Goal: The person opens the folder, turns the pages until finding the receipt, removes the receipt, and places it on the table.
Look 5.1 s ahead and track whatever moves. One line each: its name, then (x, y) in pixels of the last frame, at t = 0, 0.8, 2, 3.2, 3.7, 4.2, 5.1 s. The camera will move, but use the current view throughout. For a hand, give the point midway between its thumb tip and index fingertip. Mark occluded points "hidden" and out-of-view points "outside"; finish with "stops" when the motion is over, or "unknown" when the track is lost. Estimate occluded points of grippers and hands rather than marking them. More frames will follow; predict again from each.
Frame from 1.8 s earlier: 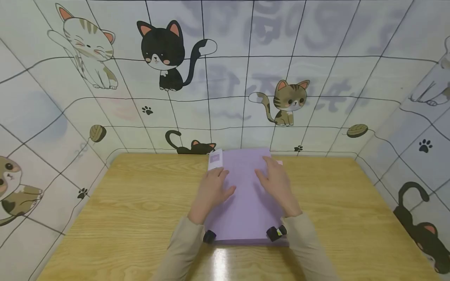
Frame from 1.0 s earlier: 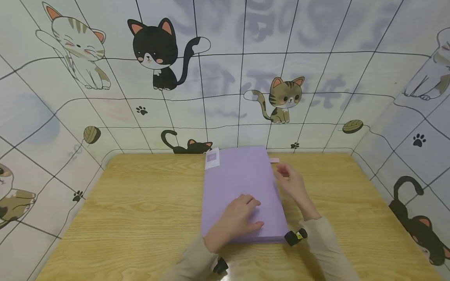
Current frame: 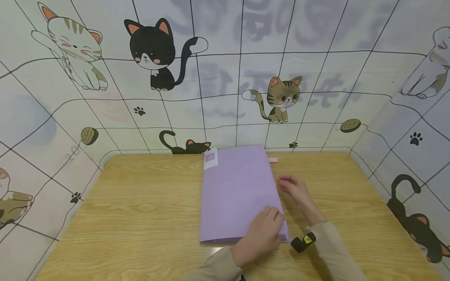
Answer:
purple folder: (240, 193) (238, 190) (223, 198) (203, 197) stops
left hand: (282, 227) (276, 215) (195, 194) (119, 211) (115, 226) (120, 235) (160, 203)
right hand: (283, 179) (268, 181) (259, 185) stops

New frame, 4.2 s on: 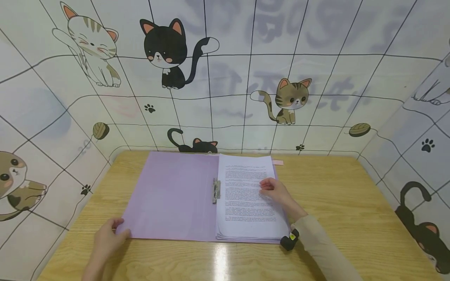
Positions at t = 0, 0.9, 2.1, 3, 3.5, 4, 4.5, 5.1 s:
left hand: (127, 227) (167, 199) (187, 198) (187, 202) stops
right hand: (263, 188) (264, 188) (263, 188) (261, 166) (261, 159) (263, 155) (266, 160) (265, 168)

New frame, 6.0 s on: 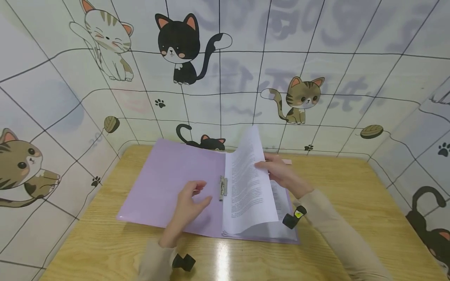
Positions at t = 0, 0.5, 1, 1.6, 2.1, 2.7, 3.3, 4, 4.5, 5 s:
printed white page: (249, 183) (241, 179) (236, 178) (226, 184) (211, 182) (205, 189) stops
printed white page: (280, 203) (280, 203) (280, 203) (280, 203) (280, 203) (280, 203) (280, 203) (260, 192) stops
left hand: (210, 191) (245, 206) (247, 210) (217, 204) (186, 198) (177, 209) (175, 213) stops
right hand: (256, 162) (244, 163) (236, 164) (234, 164) (250, 160) (268, 157) (271, 157) (270, 158) (271, 158) (273, 158)

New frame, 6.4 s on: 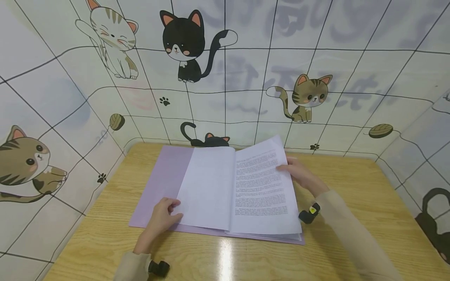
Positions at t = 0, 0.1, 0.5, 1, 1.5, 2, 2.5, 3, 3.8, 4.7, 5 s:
printed white page: (263, 187) (263, 187) (262, 185) (259, 183) (253, 180) (248, 177) (242, 176) (238, 177) (230, 181) (216, 180) (212, 182)
left hand: (183, 211) (182, 211) (182, 211) (183, 211) (183, 211) (198, 202) (231, 206) (239, 208) (227, 207) (195, 200) (189, 203)
right hand: (277, 165) (276, 167) (274, 171) (268, 173) (257, 170) (248, 166) (242, 164) (236, 165) (232, 166) (240, 169) (246, 169)

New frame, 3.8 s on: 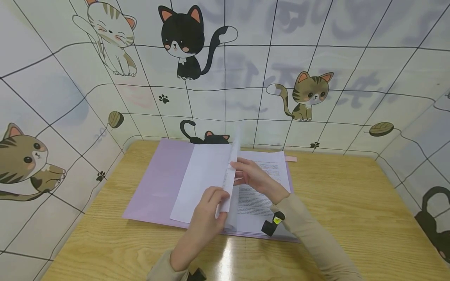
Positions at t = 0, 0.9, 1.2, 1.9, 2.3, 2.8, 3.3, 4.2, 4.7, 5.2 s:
printed white page: (229, 180) (216, 178) (212, 180) (209, 185) stops
printed white page: (260, 194) (260, 194) (260, 194) (260, 194) (260, 194) (263, 191) (264, 190) (263, 185) (262, 182) (260, 180)
left hand: (227, 205) (195, 198) (188, 202) (180, 208) (181, 210) stops
right hand: (232, 165) (240, 167) (246, 168) (268, 159) (279, 152) (287, 149) (287, 148) (279, 159) (276, 161) (271, 163)

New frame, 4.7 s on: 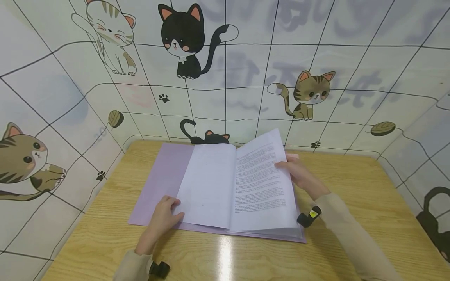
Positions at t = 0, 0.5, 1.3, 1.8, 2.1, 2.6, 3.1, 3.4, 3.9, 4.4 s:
printed white page: (263, 183) (261, 180) (253, 177) (249, 175) (246, 173) (237, 174) (233, 177) (228, 180) (220, 179) (212, 181)
left hand: (184, 210) (183, 210) (186, 208) (207, 201) (222, 203) (241, 209) (230, 206) (222, 203) (202, 194) (185, 201)
right hand: (276, 161) (272, 162) (259, 160) (251, 158) (247, 159) (237, 162) (232, 162) (231, 163) (242, 161) (256, 158)

